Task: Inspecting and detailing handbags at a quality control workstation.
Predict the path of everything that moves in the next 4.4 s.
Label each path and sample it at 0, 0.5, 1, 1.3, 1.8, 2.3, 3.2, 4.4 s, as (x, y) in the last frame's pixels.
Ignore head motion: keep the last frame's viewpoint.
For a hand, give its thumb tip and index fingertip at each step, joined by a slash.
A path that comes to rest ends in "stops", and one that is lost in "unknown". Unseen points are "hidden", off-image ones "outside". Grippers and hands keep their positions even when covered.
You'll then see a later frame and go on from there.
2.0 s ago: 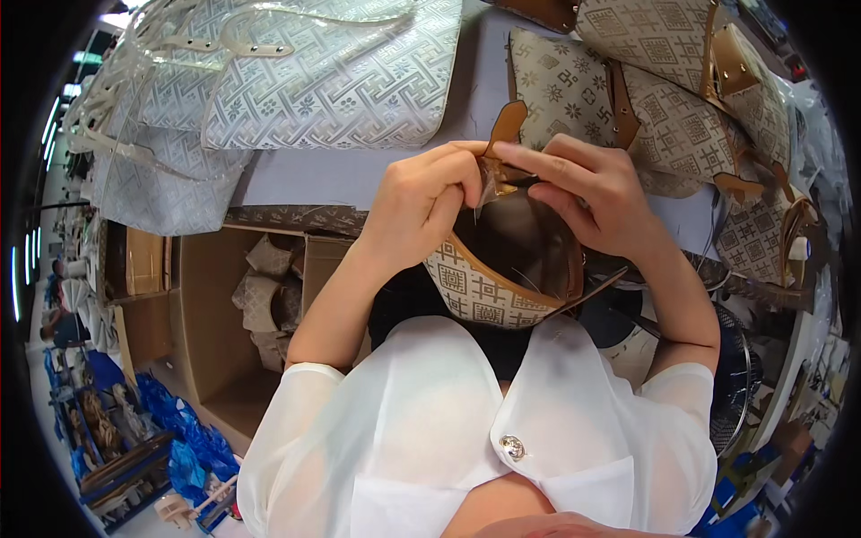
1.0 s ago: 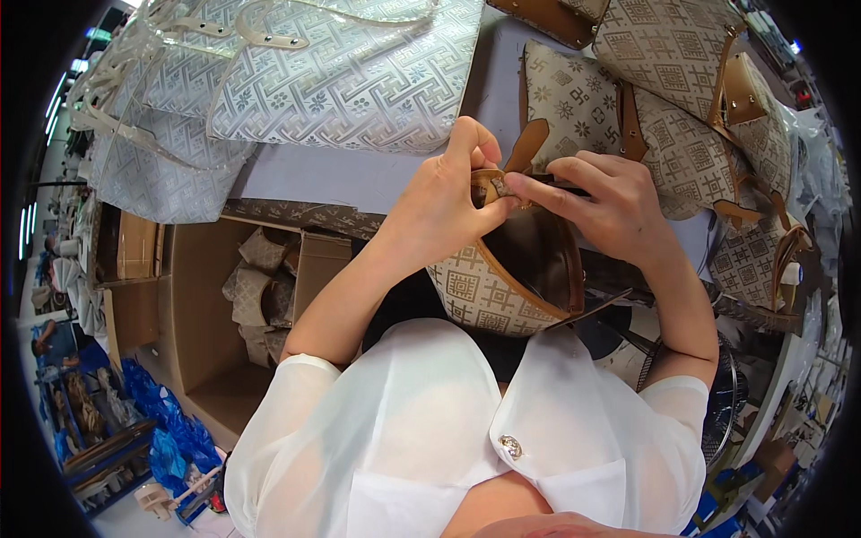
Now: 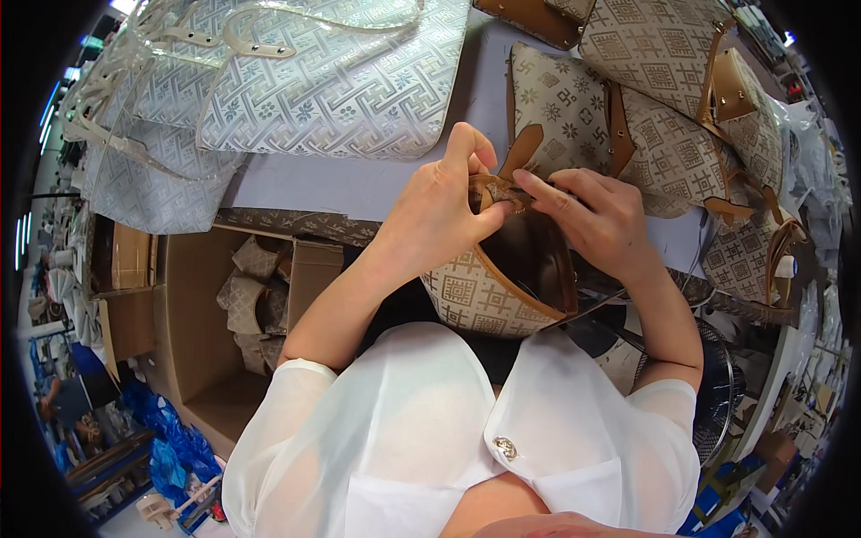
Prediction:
beige patterned handbag with tan trim: (498, 269) (496, 268) (481, 264) (481, 263) (483, 268) (487, 268) (482, 267) (521, 230)
black thread snips: (554, 191) (572, 198) (528, 240) (533, 225) (542, 194) (511, 191) hidden hidden
left hand: (505, 207)/(480, 158) (492, 204)/(479, 163) (462, 181)/(461, 153) (464, 177)/(463, 149) (473, 204)/(473, 180) (469, 172)/(449, 175) (490, 151)/(466, 159) (430, 154)/(416, 159)
right hand: (543, 209)/(522, 176) (533, 209)/(528, 167) (519, 233)/(504, 216) (508, 211)/(494, 204) (511, 203)/(511, 174) (516, 203)/(507, 169) (535, 211)/(504, 196) (563, 282)/(554, 265)

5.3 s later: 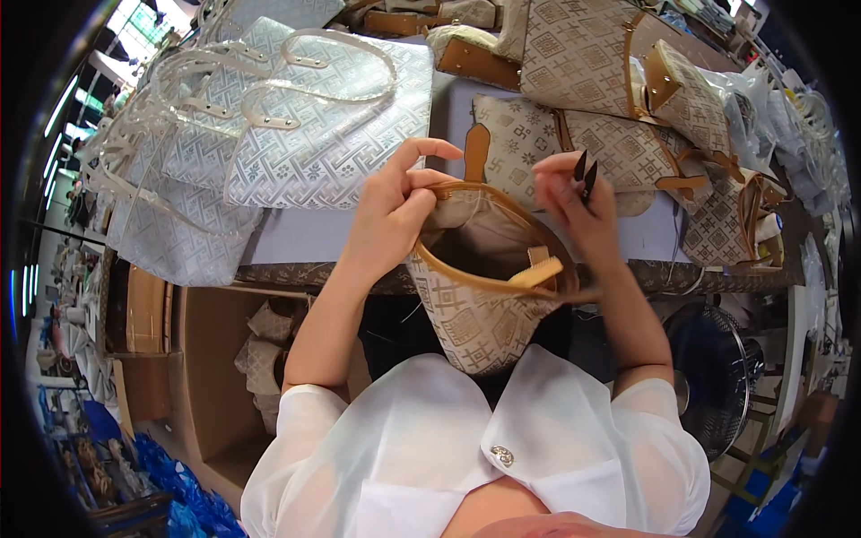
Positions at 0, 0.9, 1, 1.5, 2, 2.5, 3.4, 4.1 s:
beige patterned handbag with tan trim: (482, 282) (476, 289) (476, 288) (477, 288) (474, 279) (456, 313) (466, 317) (501, 346)
black thread snips: (584, 178) (489, 210) (488, 208) (528, 204) (551, 175) (655, 229) stops
beige patterned handbag with tan trim: (727, 222) (727, 222) (727, 222) (727, 222) (727, 222) (727, 222) (468, 26) (433, 103)
left hand: (431, 198)/(455, 163) (428, 198)/(446, 181) (430, 197)/(448, 179) (420, 202)/(437, 177) (417, 191)/(433, 179) (372, 272)/(392, 265) (406, 303)/(412, 294) outside
right hand: (557, 174)/(534, 164) (515, 218)/(469, 193) (513, 213)/(468, 191) (511, 218)/(496, 191) (509, 202)/(514, 196) (657, 235)/(676, 228) (503, 112)/(476, 77) (702, 188)/(707, 173)

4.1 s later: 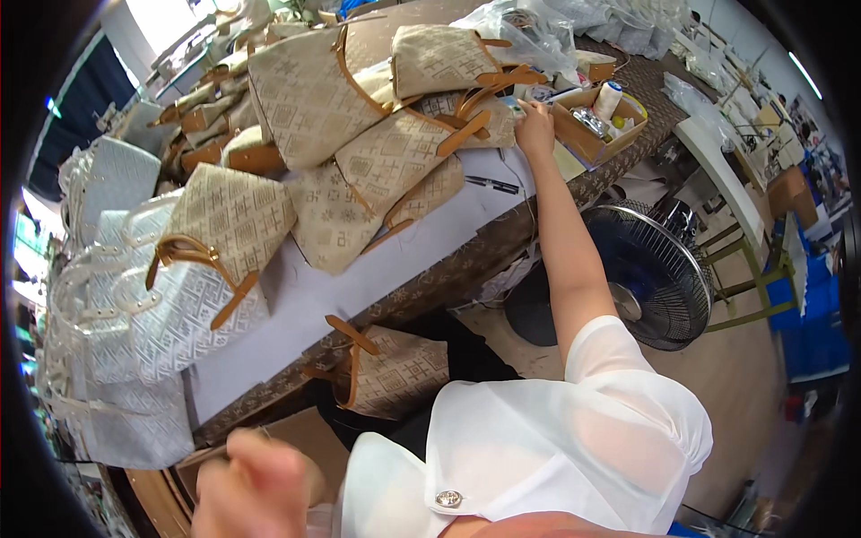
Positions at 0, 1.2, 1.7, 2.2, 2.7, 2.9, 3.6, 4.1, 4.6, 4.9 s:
beige patterned handbag with tan trim: (393, 373) (393, 373) (393, 373) (393, 373) (393, 373) (410, 373) (376, 407) stops
silver and white pen-shaped tool: hidden (536, 137) (363, 351) (385, 315) (447, 300) (467, 242) (368, 362) (374, 368) (378, 373) (381, 374)
left hand: outside outside (361, 350)/(369, 330) (382, 313)/(399, 302) (372, 319)/(384, 299) (381, 362)/(373, 360) (335, 410)/(311, 397) (341, 416)/(335, 409) stops
right hand: (523, 117)/(521, 101) (539, 151)/(555, 147) (402, 365)/(400, 360) (413, 332)/(410, 338) (527, 284)/(419, 257) (521, 212)/(438, 206) (349, 377)/(357, 374) (354, 391)/(358, 385) (358, 396)/(360, 390) (361, 397)/(362, 392)

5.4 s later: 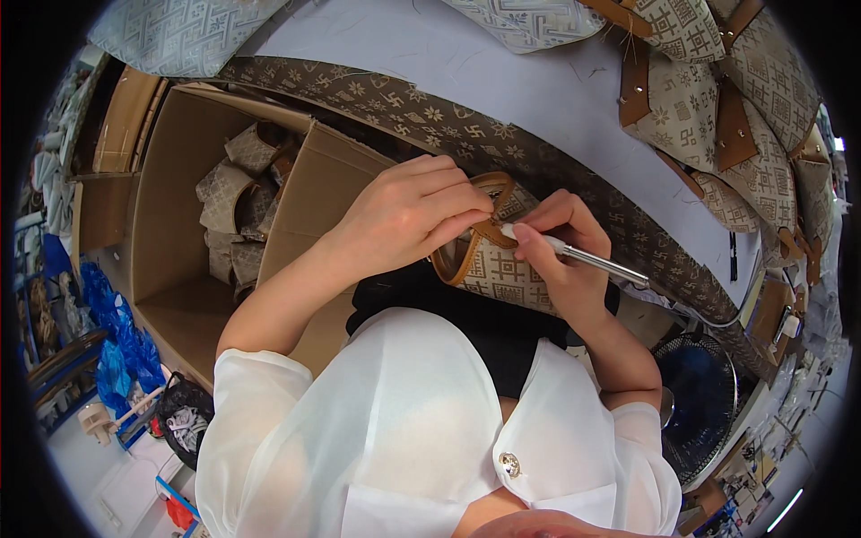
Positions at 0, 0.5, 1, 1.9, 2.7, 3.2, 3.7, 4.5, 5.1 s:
beige patterned handbag with tan trim: (500, 260) (503, 258) (506, 249) (495, 302) (492, 301) (490, 300) (495, 298) hidden hidden
beige patterned handbag with tan trim: (715, 7) (715, 7) (715, 7) (715, 7) (715, 7) (715, 7) (715, 7) (715, 7) (721, 306)
silver and white pen-shaped tool: (572, 253) (572, 251) (638, 242) (587, 274) (561, 295) (568, 289) (567, 287) (724, 309) (795, 411)
left hand: (479, 217)/(476, 205) (481, 216)/(481, 206) (424, 190)/(413, 186) (490, 251)/(482, 236) (456, 260)/(459, 255) (464, 255)/(466, 247) (469, 255)/(477, 248) (272, 102)/outside (655, 271)/(756, 279)
right hand: (514, 237)/(526, 236) (517, 232)/(529, 231) (622, 213)/(613, 212) (538, 255)/(549, 261) (495, 285)/(510, 278) (506, 276)/(519, 270) (507, 274)/(519, 271) (734, 278)/(727, 275) (790, 423)/(791, 412)

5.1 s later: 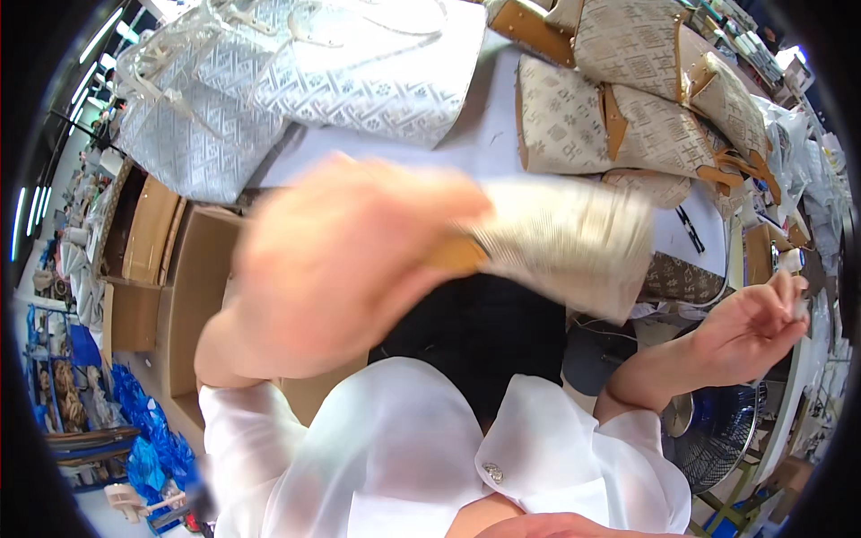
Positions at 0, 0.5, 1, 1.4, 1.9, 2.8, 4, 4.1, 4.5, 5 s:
beige patterned handbag with tan trim: (552, 242) (474, 314) (464, 311) (466, 313) (466, 312) (483, 284) (456, 327) stops
silver and white pen-shaped tool: (799, 309) (532, 271) (520, 281) (518, 288) (520, 286) (644, 204) (505, 310) (506, 310) stops
left hand: (445, 237)/(478, 197) (451, 304)/(456, 277) (431, 287)/(433, 279) (435, 289)/(433, 279) (433, 280)/(437, 270) (425, 312)/(407, 301) (424, 314)/(421, 302) (425, 314)/(421, 303) (428, 306)/(420, 296) (430, 304)/(421, 295)
right hand: (800, 325)/(795, 315) (486, 277)/(496, 274) (468, 290)/(477, 284) (467, 297)/(475, 289) (468, 289)/(475, 283) (643, 181)/(634, 163) (450, 316)/(465, 311) (450, 318)/(465, 311) (460, 309)/(470, 304) (458, 308)/(470, 304)

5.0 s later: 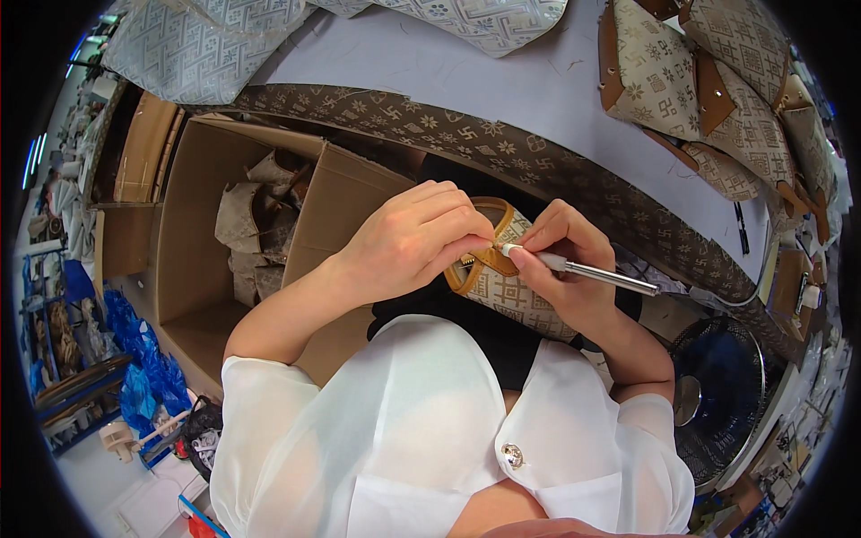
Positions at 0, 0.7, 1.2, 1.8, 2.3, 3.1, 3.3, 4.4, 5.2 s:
beige patterned handbag with tan trim: (511, 280) (513, 282) (530, 265) hidden hidden hidden hidden hidden hidden
silver and white pen-shaped tool: (579, 268) (577, 277) (641, 258) (762, 327) (780, 376) (605, 234) (599, 236) (591, 247) (581, 257)
beige patterned handbag with tan trim: (736, 43) (736, 43) (736, 43) (736, 43) (733, 35) (532, 280) (526, 274) (523, 279) (519, 279)
left hand: (483, 246)/(477, 234) (486, 254)/(483, 240) (503, 230)/(517, 198) (729, 36)/(772, 56) unknown
right hand: (514, 255)/(531, 254) (513, 271)/(531, 268) (589, 231)/(601, 236) (773, 307)/(764, 302) (787, 371)/(788, 366) (549, 233)/(560, 232) (534, 240)/(550, 238) (523, 247)/(539, 242) (516, 253)/(532, 246)

